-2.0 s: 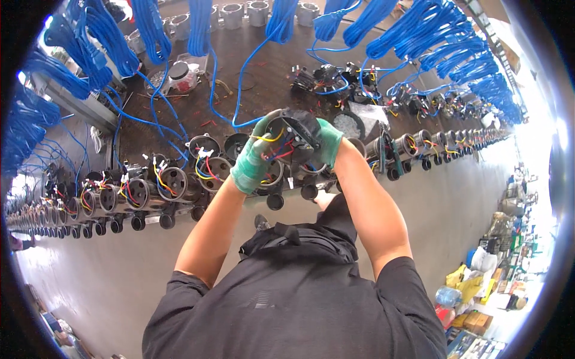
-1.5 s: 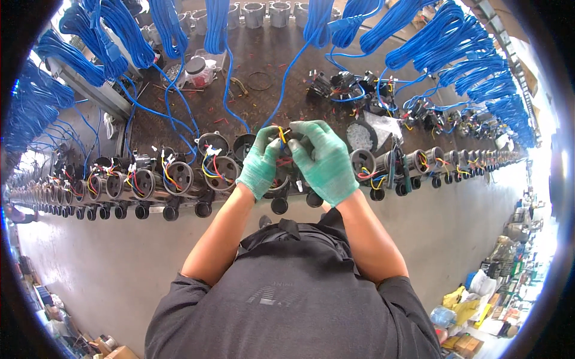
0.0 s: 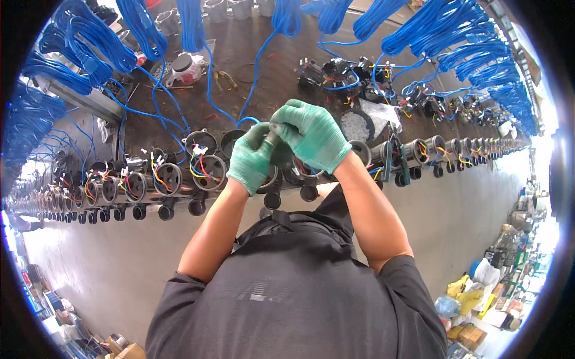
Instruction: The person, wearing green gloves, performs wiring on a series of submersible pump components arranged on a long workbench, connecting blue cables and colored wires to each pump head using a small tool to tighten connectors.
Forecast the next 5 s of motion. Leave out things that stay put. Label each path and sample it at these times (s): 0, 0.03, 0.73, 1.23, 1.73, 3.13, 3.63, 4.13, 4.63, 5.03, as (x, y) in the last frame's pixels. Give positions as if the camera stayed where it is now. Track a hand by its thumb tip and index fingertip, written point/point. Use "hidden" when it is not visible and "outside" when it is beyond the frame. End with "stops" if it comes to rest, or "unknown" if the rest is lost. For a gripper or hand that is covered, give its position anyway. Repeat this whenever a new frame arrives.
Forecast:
black pump head with blue cable: (279, 147) (280, 147) (272, 123) (279, 127) (285, 134) stops
left hand: (279, 135)/(281, 129) (277, 134)/(280, 129) (260, 130)/(266, 127) (285, 147)/(289, 143) (303, 158)/(305, 151) (301, 164)/(305, 156) stops
right hand: (277, 129)/(275, 126) (278, 127)/(276, 124) (293, 153)/(298, 150) (312, 168)/(306, 166) (319, 175)/(319, 168) (320, 164)/(317, 161) (311, 163)/(309, 166) (316, 165)/(315, 160) (336, 118)/(342, 126) (353, 133)/(355, 132)

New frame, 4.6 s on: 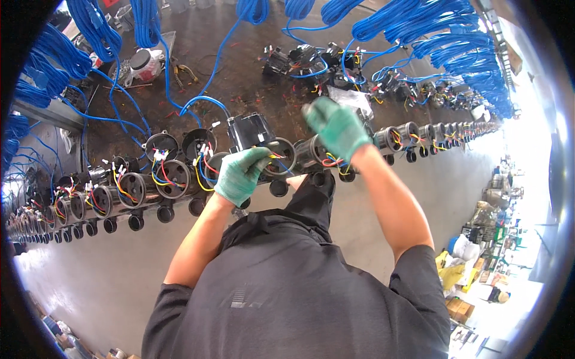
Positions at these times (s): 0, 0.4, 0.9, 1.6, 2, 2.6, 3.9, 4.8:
green-handled crimping pliers: (367, 127) (367, 127) (367, 127) (367, 127) (367, 127) (370, 143) (276, 175) (362, 139)
black bowl of white connectors: (323, 120) (322, 120) (302, 115) stops
small white wire connector cap: hidden hidden hidden (284, 147) (273, 150) (270, 151) hidden (259, 151)
left hand: (267, 160)/(269, 152) (266, 159)/(267, 152) (264, 159)/(265, 152) (265, 153)/(266, 146) (265, 155)/(267, 147) (264, 154)/(265, 148) (261, 155)/(266, 147) (256, 153)/(261, 150)
right hand: (304, 109)/(310, 118) (321, 121)/(324, 119) (302, 112)/(300, 111) (288, 151)/(287, 142) (278, 153)/(278, 145) (357, 143)/(371, 129) (281, 188)/(286, 153) (356, 141)/(367, 126)

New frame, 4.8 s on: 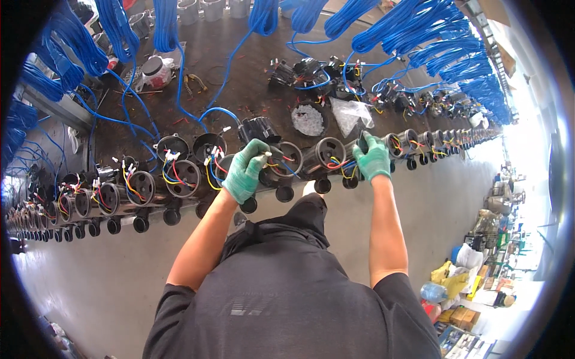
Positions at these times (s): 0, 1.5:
black pump head with blue cable: (259, 132) (289, 137)
right hand: (358, 147)/(368, 134) (292, 155)/(296, 146)

